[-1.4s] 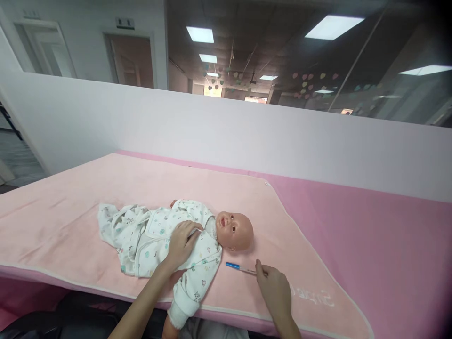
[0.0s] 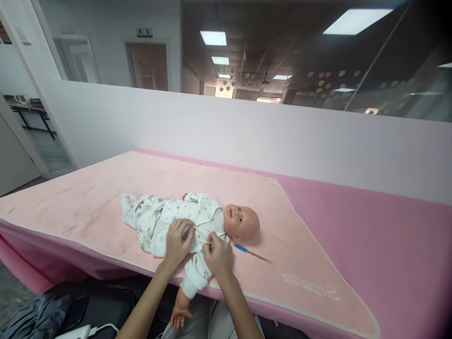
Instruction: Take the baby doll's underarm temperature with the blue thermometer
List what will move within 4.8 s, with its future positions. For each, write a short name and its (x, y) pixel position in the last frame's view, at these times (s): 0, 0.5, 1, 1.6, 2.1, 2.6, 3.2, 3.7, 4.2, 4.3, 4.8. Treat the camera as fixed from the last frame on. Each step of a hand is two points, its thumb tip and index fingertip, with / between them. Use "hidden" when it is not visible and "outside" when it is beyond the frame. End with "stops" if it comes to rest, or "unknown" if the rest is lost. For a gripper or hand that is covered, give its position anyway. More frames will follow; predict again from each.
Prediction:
left hand: (192, 227)/(195, 226) (191, 225)/(195, 220) (192, 226)/(196, 226) (191, 225)/(194, 224) (194, 228)/(197, 224) (194, 226)/(196, 227) (180, 228)/(182, 227) (180, 224)/(183, 219) (177, 228)/(180, 225) (176, 228)/(177, 227) (215, 219)/(215, 215)
right hand: (210, 243)/(208, 243) (215, 231)/(213, 230) (215, 230)/(213, 231) (210, 235)/(208, 238) (215, 234)/(213, 238) (219, 235)/(217, 240) (217, 235)/(215, 240) (216, 236)/(214, 241) (216, 236)/(213, 241) (218, 241)/(215, 244) (263, 255)/(262, 255)

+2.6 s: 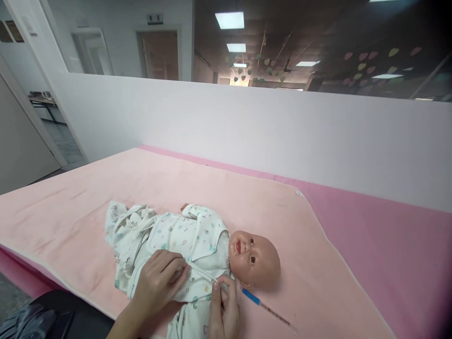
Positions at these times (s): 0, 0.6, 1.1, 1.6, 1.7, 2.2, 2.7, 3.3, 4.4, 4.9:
blue-capped thermometer: (268, 309) (268, 309) (268, 309) (268, 309) (268, 309) (266, 308) (263, 252) hidden hidden hidden
white patterned baby onesie: (172, 256) (172, 259) (172, 257) (170, 256) (169, 255) (167, 262) (167, 267) (175, 258) (173, 262) (172, 265)
left hand: (183, 264)/(187, 265) (165, 263)/(170, 260) (166, 258)/(171, 247) (161, 263)/(167, 257) (160, 263)/(163, 260) (213, 257)/(214, 248) (216, 212)/(218, 212) (203, 208)/(212, 203) (209, 207)/(202, 218) (211, 213)/(203, 222)
right hand: (217, 282)/(214, 286) (215, 282)/(212, 286) (213, 283)/(210, 287) (213, 283)/(209, 286) (216, 291)/(212, 290) (283, 318)/(280, 308) (292, 274)/(284, 270) (226, 222)/(222, 232) (217, 240)/(211, 243) (231, 262)/(226, 269)

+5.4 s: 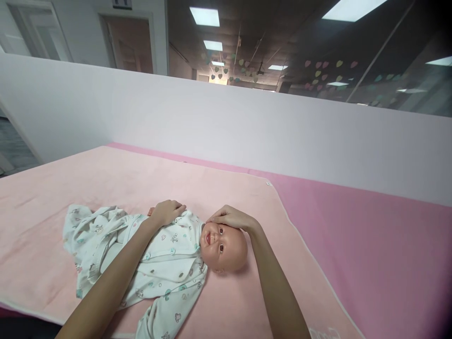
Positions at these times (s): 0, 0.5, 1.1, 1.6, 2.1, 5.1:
white patterned baby onesie: (144, 258) (144, 258) (144, 258) (145, 259) (146, 256) (115, 268)
left hand: (185, 205)/(178, 216) (185, 205)/(178, 216) (183, 203)/(181, 211) (186, 235)/(185, 235) (189, 222)/(179, 227) unknown
right hand: (211, 220)/(207, 225) (210, 218)/(206, 222) (210, 214)/(206, 218) (207, 224)/(211, 236) (196, 221)/(192, 224) unknown

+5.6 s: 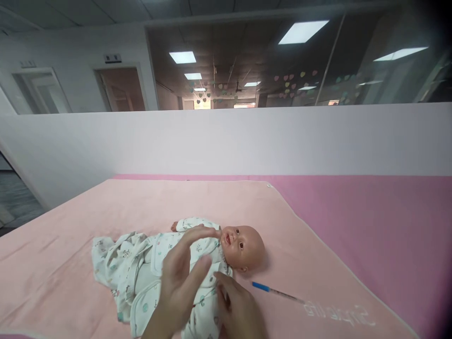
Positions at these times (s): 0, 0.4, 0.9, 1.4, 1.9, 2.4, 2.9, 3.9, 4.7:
white patterned baby onesie: (159, 275) (164, 270) (167, 263) stops
right hand: (223, 286)/(212, 275) (218, 269)/(206, 263) (213, 257)/(207, 254) (212, 255)/(209, 253) (212, 258)/(209, 254) (212, 257)/(211, 255) (216, 254)/(213, 246) (198, 261)/(191, 257) (200, 259)/(192, 259)

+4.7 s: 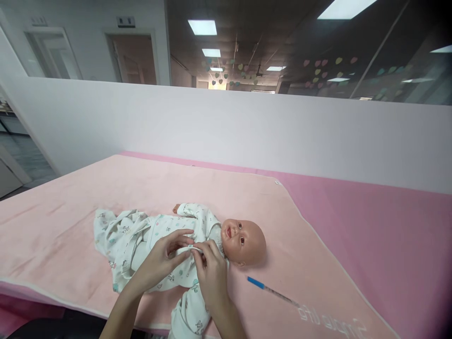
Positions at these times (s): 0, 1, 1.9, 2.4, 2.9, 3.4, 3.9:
white patterned baby onesie: (161, 250) (160, 252) (155, 259) (161, 258) (165, 251) stops
left hand: (191, 248)/(193, 232) (191, 253)/(195, 239) (190, 253)/(191, 230) (191, 254)/(193, 238) (191, 248)/(195, 246) (193, 248)/(196, 249) (187, 249)/(193, 249)

